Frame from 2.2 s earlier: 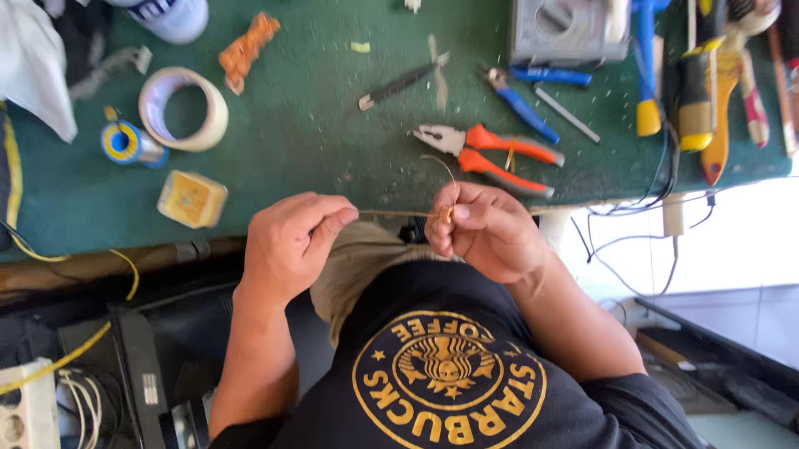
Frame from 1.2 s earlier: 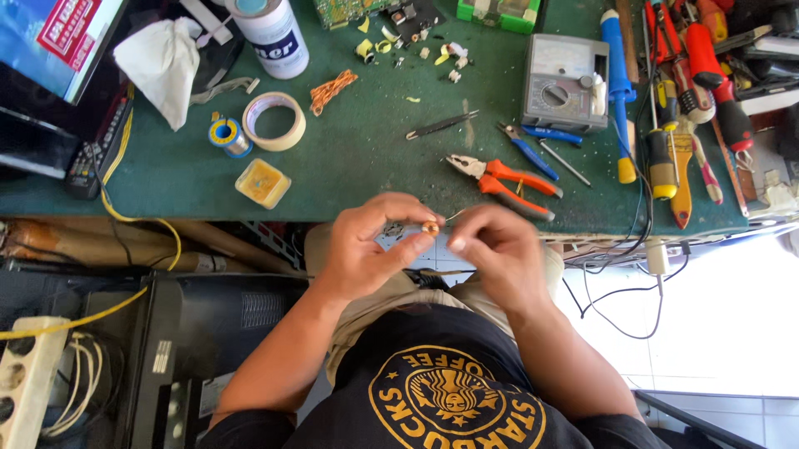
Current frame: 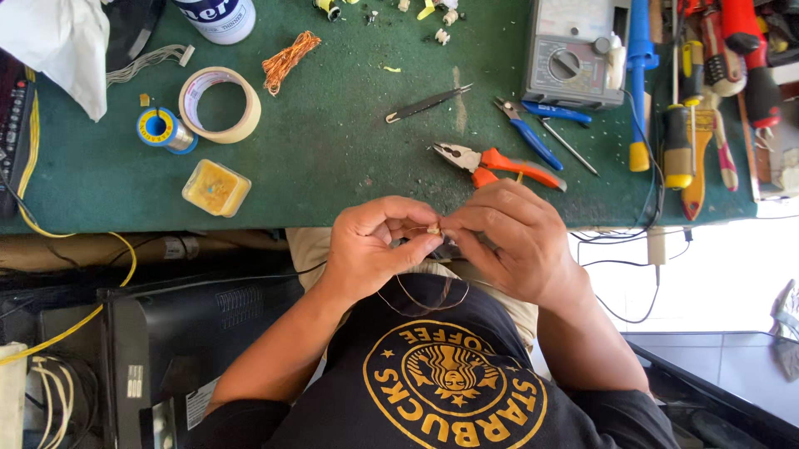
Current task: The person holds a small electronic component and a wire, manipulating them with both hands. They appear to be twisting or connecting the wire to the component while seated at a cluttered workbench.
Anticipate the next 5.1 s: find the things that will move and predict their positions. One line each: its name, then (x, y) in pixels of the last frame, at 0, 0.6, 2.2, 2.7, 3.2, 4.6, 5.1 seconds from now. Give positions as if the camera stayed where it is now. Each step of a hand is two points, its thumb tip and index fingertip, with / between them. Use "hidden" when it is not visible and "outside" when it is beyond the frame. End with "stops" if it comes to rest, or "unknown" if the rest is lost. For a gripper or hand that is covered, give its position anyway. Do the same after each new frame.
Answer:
small copper-wound toroid coil: (433, 231) (431, 209) hidden hidden (430, 211) (442, 217) (443, 220)
thin copper wire strand: (424, 306) (418, 252) hidden hidden (446, 221) (423, 218) (427, 224)
left hand: (438, 245)/(432, 218) (435, 220)/(432, 197) (414, 196)/(409, 162) (423, 214)/(414, 175) (430, 224)/(414, 171) (441, 230)/(419, 178) (444, 229)/(430, 181)
right hand: (448, 226)/(449, 230) (446, 207)/(447, 207) (492, 173)/(479, 198) (498, 204)/(501, 190) (459, 210)/(459, 208) (451, 220)/(454, 214) (467, 213)/(460, 218)

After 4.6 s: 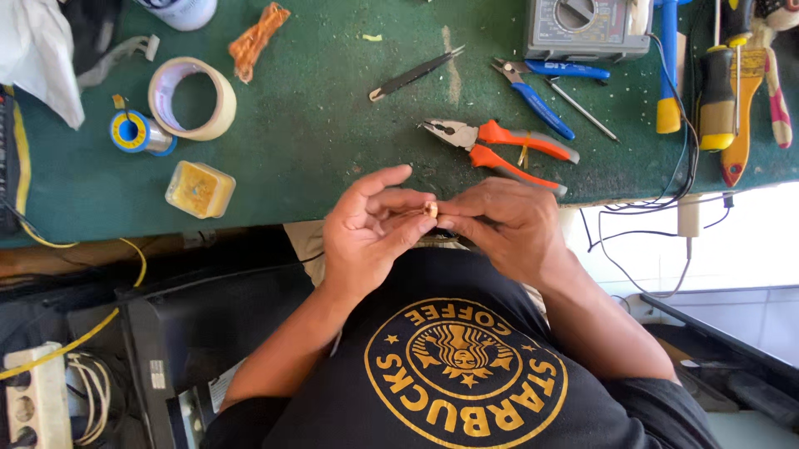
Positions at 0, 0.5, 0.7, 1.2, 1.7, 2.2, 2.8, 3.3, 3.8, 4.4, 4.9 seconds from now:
small copper-wound toroid coil: (432, 210) (430, 215) (425, 214) (386, 192) (380, 181) (403, 203) (424, 205) (414, 210) (381, 193) (408, 205) (407, 202)
thin copper wire strand: (409, 215) (413, 222) (451, 211) (422, 197) (406, 194) (404, 259) (407, 209) (393, 216) (423, 208) stops
left hand: (432, 224)/(405, 168) (434, 224)/(413, 174) (429, 221)/(411, 175) (390, 201)/(371, 161) (383, 195)/(364, 162) (402, 215)/(385, 175) (426, 220)/(399, 171) (416, 220)/(395, 175) (382, 199)/(369, 170) (410, 218)/(385, 179) (410, 216)/(384, 173)
right hand: (439, 217)/(441, 210) (456, 209)/(449, 213) (435, 220)/(443, 205) (502, 211)/(502, 195) (534, 186)/(536, 171) (424, 206)/(428, 204) (431, 206)/(432, 194) (448, 214)/(443, 223) (520, 196)/(517, 194) (432, 203)/(433, 202) (430, 213)/(425, 201)

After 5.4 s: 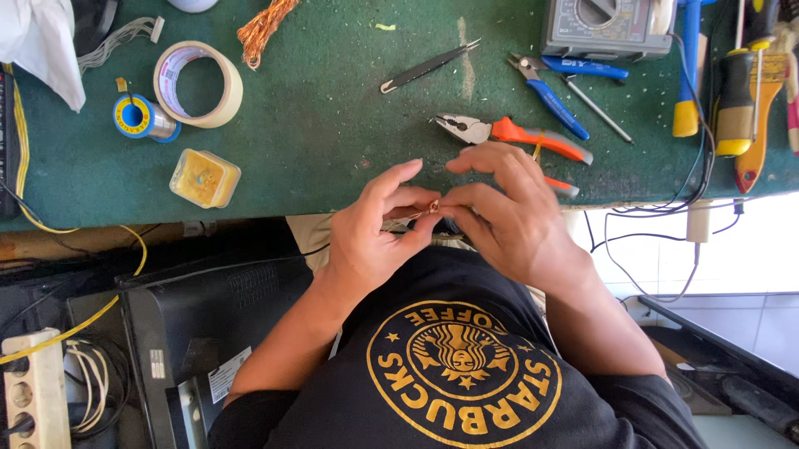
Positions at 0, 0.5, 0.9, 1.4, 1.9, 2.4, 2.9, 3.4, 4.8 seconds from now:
small copper-wound toroid coil: (434, 206) (434, 232) (425, 259) (389, 224) (402, 199) (427, 206) (439, 205) hidden (409, 189)
thin copper wire strand: (412, 217) (406, 241) (406, 266) (482, 232) (425, 238) (439, 227) (414, 210) hidden (426, 200)
left hand: (435, 214)/(416, 164) (436, 239)/(427, 194) (427, 268)/(415, 228) (391, 237)/(377, 201) (405, 213)/(389, 181) (432, 225)/(409, 179) (442, 221)/(416, 166) (438, 220)/(423, 173) (411, 206)/(387, 160)
right hand: (446, 207)/(447, 205) (453, 232)/(456, 230) (476, 273)/(481, 233) (502, 253)/(493, 246) (597, 229)/(588, 234) (443, 217)/(441, 215) (454, 213)/(456, 185) (455, 238)/(458, 229) (438, 196)/(434, 203)

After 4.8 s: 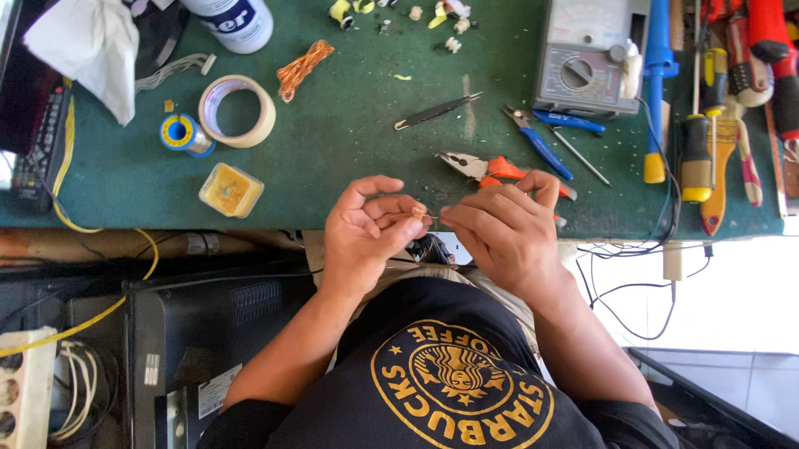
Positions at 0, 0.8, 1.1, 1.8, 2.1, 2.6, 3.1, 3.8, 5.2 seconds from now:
small copper-wound toroid coil: (418, 211) (435, 226) (434, 228) (433, 236) (429, 233) (370, 192) (411, 200) (436, 226) (376, 191)
thin copper wire strand: (434, 220) (413, 226) (453, 186) (447, 192) (444, 194) (440, 197) (433, 207) (441, 251) (431, 206)
left hand: (420, 226)/(400, 185) (437, 238)/(417, 192) (437, 236)/(418, 184) (434, 242)/(433, 193) (431, 242)/(428, 195) (373, 198)/(363, 180) (413, 211)/(391, 185) (438, 239)/(418, 204) (378, 198)/(362, 171)
right hand: (447, 212)/(443, 219) (445, 222)/(446, 230) (444, 228)/(444, 211) (445, 241)/(449, 232) (457, 261)/(464, 258) (589, 182)/(574, 182) (492, 289)/(497, 291) (446, 231)/(447, 228) (526, 221)/(537, 223)

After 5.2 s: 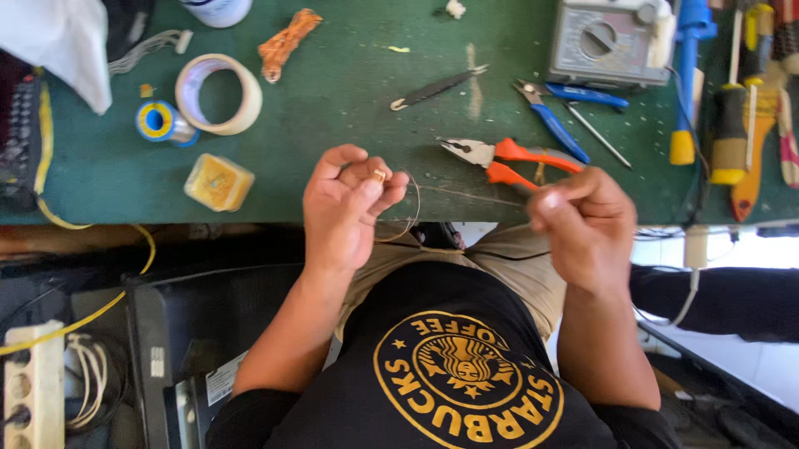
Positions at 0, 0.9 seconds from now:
small copper-wound toroid coil: (378, 176) (440, 206)
thin copper wire strand: (437, 191) (450, 229)
left hand: (381, 184)/(363, 154) (441, 219)/(414, 179)
right hand: (539, 205)/(551, 207) (469, 207)/(462, 209)

